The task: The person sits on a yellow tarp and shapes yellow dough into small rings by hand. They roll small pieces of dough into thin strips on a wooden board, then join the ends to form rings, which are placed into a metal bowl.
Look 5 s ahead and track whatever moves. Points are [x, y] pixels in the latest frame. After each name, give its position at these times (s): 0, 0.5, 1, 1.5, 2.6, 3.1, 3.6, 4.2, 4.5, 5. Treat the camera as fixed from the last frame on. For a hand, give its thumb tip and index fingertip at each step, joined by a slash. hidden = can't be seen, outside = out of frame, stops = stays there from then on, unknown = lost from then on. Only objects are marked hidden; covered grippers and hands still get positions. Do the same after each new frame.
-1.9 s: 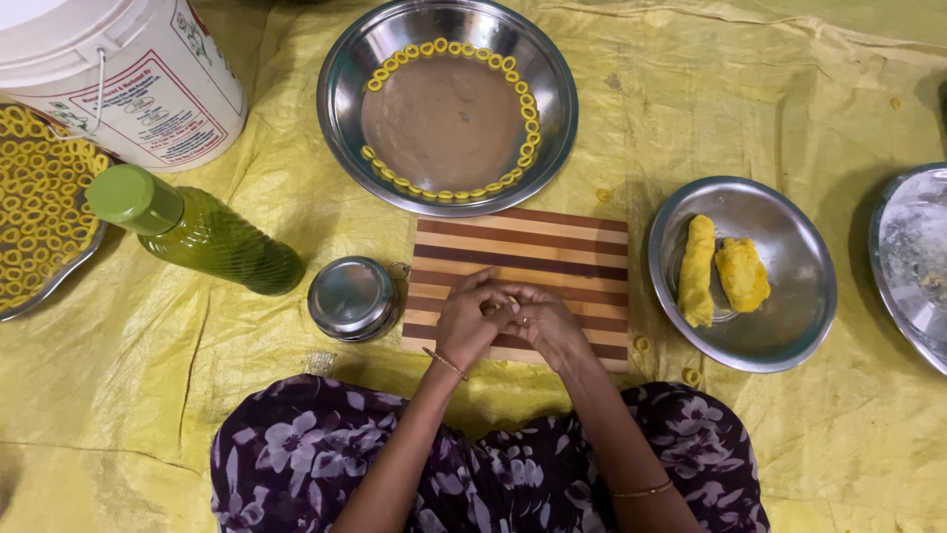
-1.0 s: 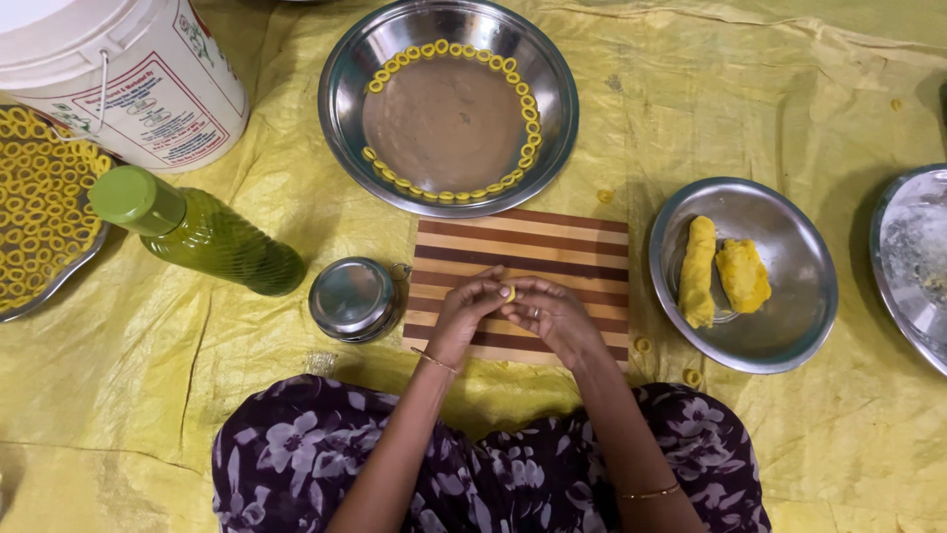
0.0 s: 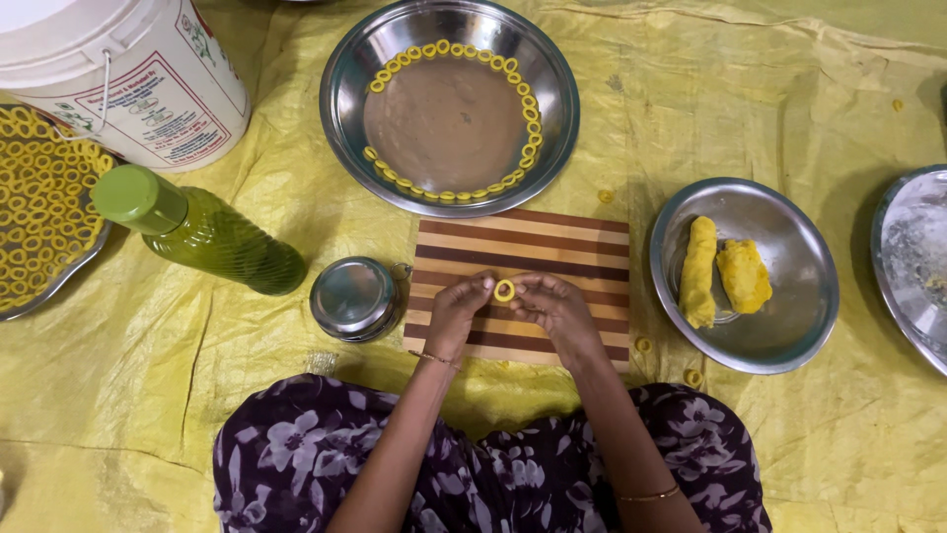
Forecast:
yellow dough ring: [505, 290] [501, 291] [496, 246] [389, 129] [374, 138] stops
left hand: [490, 285]/[497, 284] [491, 289]/[493, 284] [477, 274]/[482, 268] [489, 275]/[492, 264] [485, 270]/[490, 261] [490, 279]/[496, 273] [487, 292]/[492, 293] stops
right hand: [521, 287]/[515, 284] [514, 293]/[511, 283] [510, 246]/[510, 242] [396, 126]/[395, 119] [443, 169]/[439, 163] [606, 307]/[606, 294] [743, 287]/[751, 276] [724, 311]/[745, 310] [731, 310]/[751, 309] [770, 302]/[767, 294]

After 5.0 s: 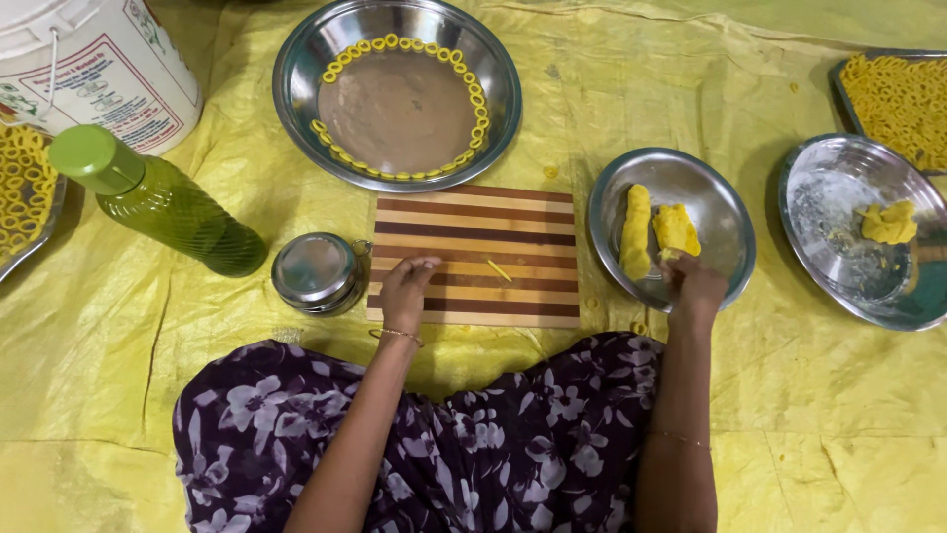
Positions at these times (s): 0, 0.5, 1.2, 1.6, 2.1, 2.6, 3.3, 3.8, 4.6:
small piece of yellow dough: [667, 255] [516, 265] [501, 269] [504, 261] [509, 262] [511, 266] hidden hidden hidden
left hand: [429, 263]/[436, 260] [430, 262]/[438, 259] [433, 258]/[443, 255] [434, 256]/[443, 253] [435, 256]/[443, 253] [435, 254]/[443, 252] [412, 297]/[406, 251] stops
right hand: [677, 259]/[674, 253] [540, 259]/[526, 252] [497, 272]/[506, 268] [508, 258]/[509, 250] [505, 262]/[517, 260] [526, 250]/[527, 246] [465, 236]/[488, 201] [450, 248]/[465, 212] [510, 207]/[533, 180]

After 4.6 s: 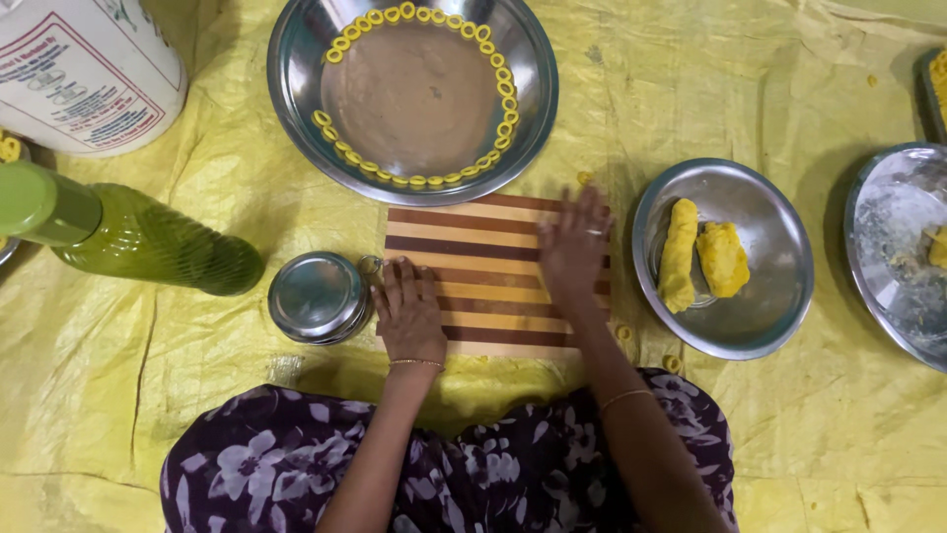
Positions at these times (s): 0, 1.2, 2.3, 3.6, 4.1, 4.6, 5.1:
right hand: [542, 218]/[570, 185] [514, 223]/[539, 185] [488, 238]/[505, 197] [530, 216]/[552, 181] [537, 208]/[557, 173] [525, 218]/[551, 183] [536, 217]/[563, 183]

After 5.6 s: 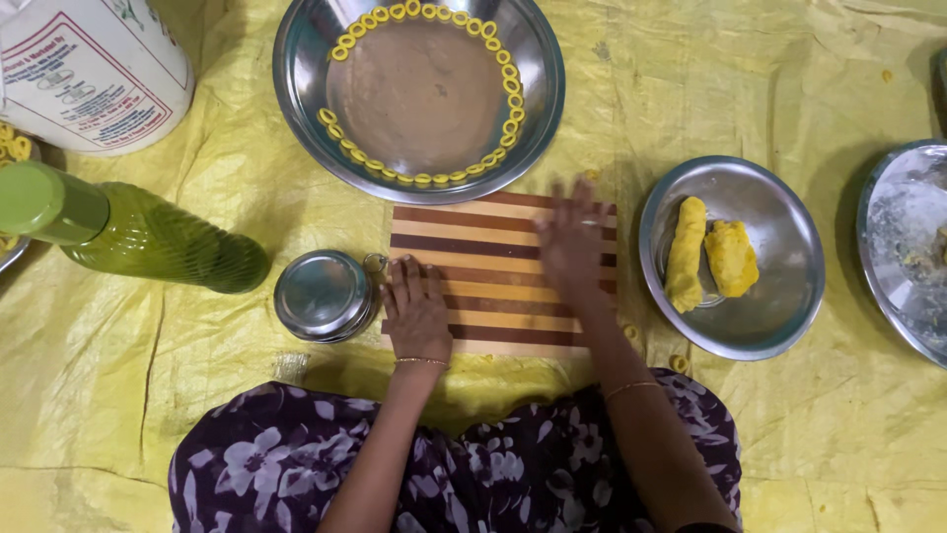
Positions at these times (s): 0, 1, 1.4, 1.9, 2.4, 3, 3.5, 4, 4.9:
small piece of yellow dough: hidden hidden hidden [570, 266] [536, 324] [558, 259] [545, 327] [549, 255] [563, 275]
left hand: [427, 317]/[425, 264] [429, 312]/[426, 261] [431, 311]/[426, 263] [432, 308]/[425, 262] [439, 305]/[427, 264] [428, 315]/[426, 266] [438, 308]/[425, 265] [431, 313]/[425, 264] [446, 312]/[449, 280]
right hand: [533, 215]/[559, 177] [530, 214]/[559, 182] [520, 213]/[551, 181] [588, 200]/[619, 173] [454, 293]/[469, 247] [566, 216]/[589, 183] [461, 301]/[478, 252] [554, 220]/[579, 188] [614, 250]/[613, 237]

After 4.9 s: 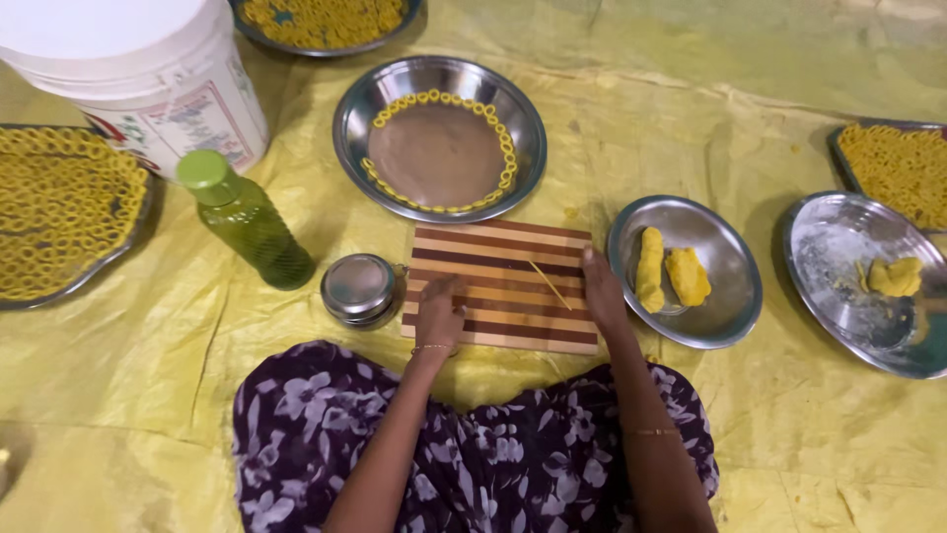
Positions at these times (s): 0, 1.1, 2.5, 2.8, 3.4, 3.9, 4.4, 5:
small piece of yellow dough: [550, 286] [550, 286] [503, 308] [498, 312] [503, 300] [490, 301] [495, 296] [501, 300]
left hand: [458, 308]/[462, 282] [474, 310]/[478, 297] [487, 310]/[495, 305] [487, 304]/[496, 307] [490, 318]/[494, 316] [487, 306]/[487, 300] [492, 305]/[491, 295] [492, 305]/[496, 296]
right hand: [589, 256]/[590, 253] [597, 289]/[593, 292] [513, 316]/[514, 305] [504, 320]/[504, 301] [515, 298]/[514, 284] [502, 314]/[499, 304] [507, 306]/[504, 298] [512, 304]/[511, 297]

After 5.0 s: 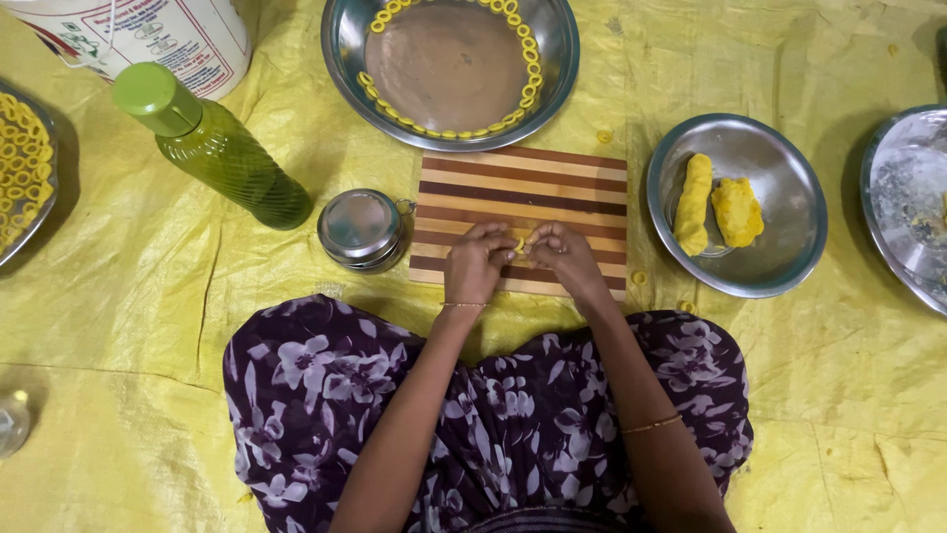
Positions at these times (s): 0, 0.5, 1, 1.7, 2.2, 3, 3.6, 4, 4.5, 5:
small piece of yellow dough: [519, 244] [521, 247] [517, 249] [504, 233] [493, 231] [497, 226] [498, 219] [496, 221] [495, 229] [510, 242]
left hand: [509, 251]/[513, 241] [511, 255]/[514, 244] [506, 252]/[508, 243] [500, 233]/[504, 226] [495, 230]/[497, 231] [484, 221]/[492, 228] [494, 232]/[497, 223] [485, 222]/[491, 227] [484, 217]/[497, 221] [507, 248]/[504, 244]
right hand: [531, 249]/[531, 241] [531, 246]/[532, 240] [535, 247]/[534, 242] [550, 247]/[545, 236] [547, 248]/[541, 238] [547, 247]/[542, 239] [546, 247]/[542, 238] [547, 249]/[543, 238] [550, 245]/[543, 234] [515, 258]/[507, 246]

